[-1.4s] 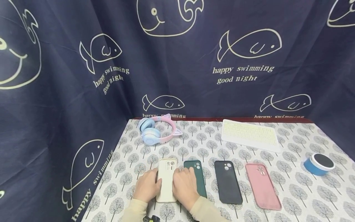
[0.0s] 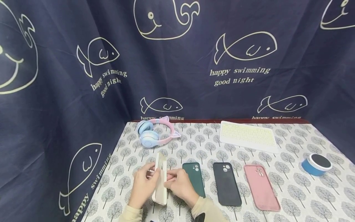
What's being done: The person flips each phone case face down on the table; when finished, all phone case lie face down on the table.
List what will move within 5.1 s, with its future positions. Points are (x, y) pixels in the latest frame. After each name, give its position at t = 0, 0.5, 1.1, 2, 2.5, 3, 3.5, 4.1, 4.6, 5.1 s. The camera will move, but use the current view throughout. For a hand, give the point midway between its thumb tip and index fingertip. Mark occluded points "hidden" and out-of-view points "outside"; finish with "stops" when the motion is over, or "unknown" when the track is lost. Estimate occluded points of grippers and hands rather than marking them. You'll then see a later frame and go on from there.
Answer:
white phone case: (161, 179) (159, 180) (160, 183) (162, 180) (159, 186) stops
left hand: (161, 167) (164, 172) (164, 172) (158, 170) (157, 180) (163, 173) (188, 183) (186, 181) (187, 176) (192, 178)
right hand: (168, 180) (164, 184) (164, 172) (174, 172) (170, 179) (176, 175) (203, 176) (203, 177) (200, 177) (195, 181)

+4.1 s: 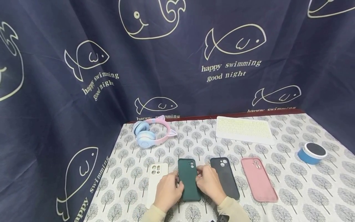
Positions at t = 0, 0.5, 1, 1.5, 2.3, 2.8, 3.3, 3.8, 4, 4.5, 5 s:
left hand: (184, 179) (185, 174) (190, 175) (191, 176) (187, 174) (184, 170) (184, 176) (186, 178) (186, 176) (215, 178) (218, 176)
right hand: (201, 174) (197, 174) (193, 178) (193, 177) (194, 171) (199, 168) (197, 177) (199, 180) (200, 174) (236, 168) (236, 173)

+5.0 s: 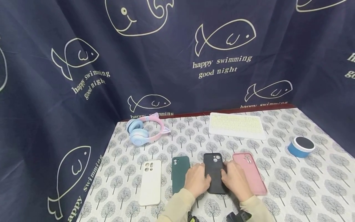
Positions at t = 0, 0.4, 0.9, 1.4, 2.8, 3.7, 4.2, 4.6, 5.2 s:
left hand: (210, 171) (209, 172) (208, 174) (207, 170) (223, 169) (212, 163) (210, 175) (211, 174) (222, 170)
right hand: (227, 168) (227, 168) (225, 168) (221, 170) (221, 162) (227, 158) (223, 165) (222, 169) (233, 160)

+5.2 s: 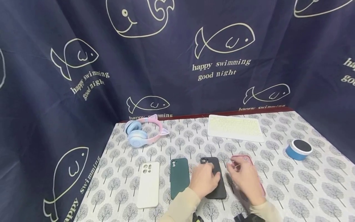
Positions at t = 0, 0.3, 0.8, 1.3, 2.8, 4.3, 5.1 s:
left hand: (221, 172) (236, 177) (241, 178) (240, 178) (248, 168) (245, 171) (242, 162)
right hand: (232, 162) (254, 163) (256, 168) (257, 171) (249, 173) (249, 168) (257, 166)

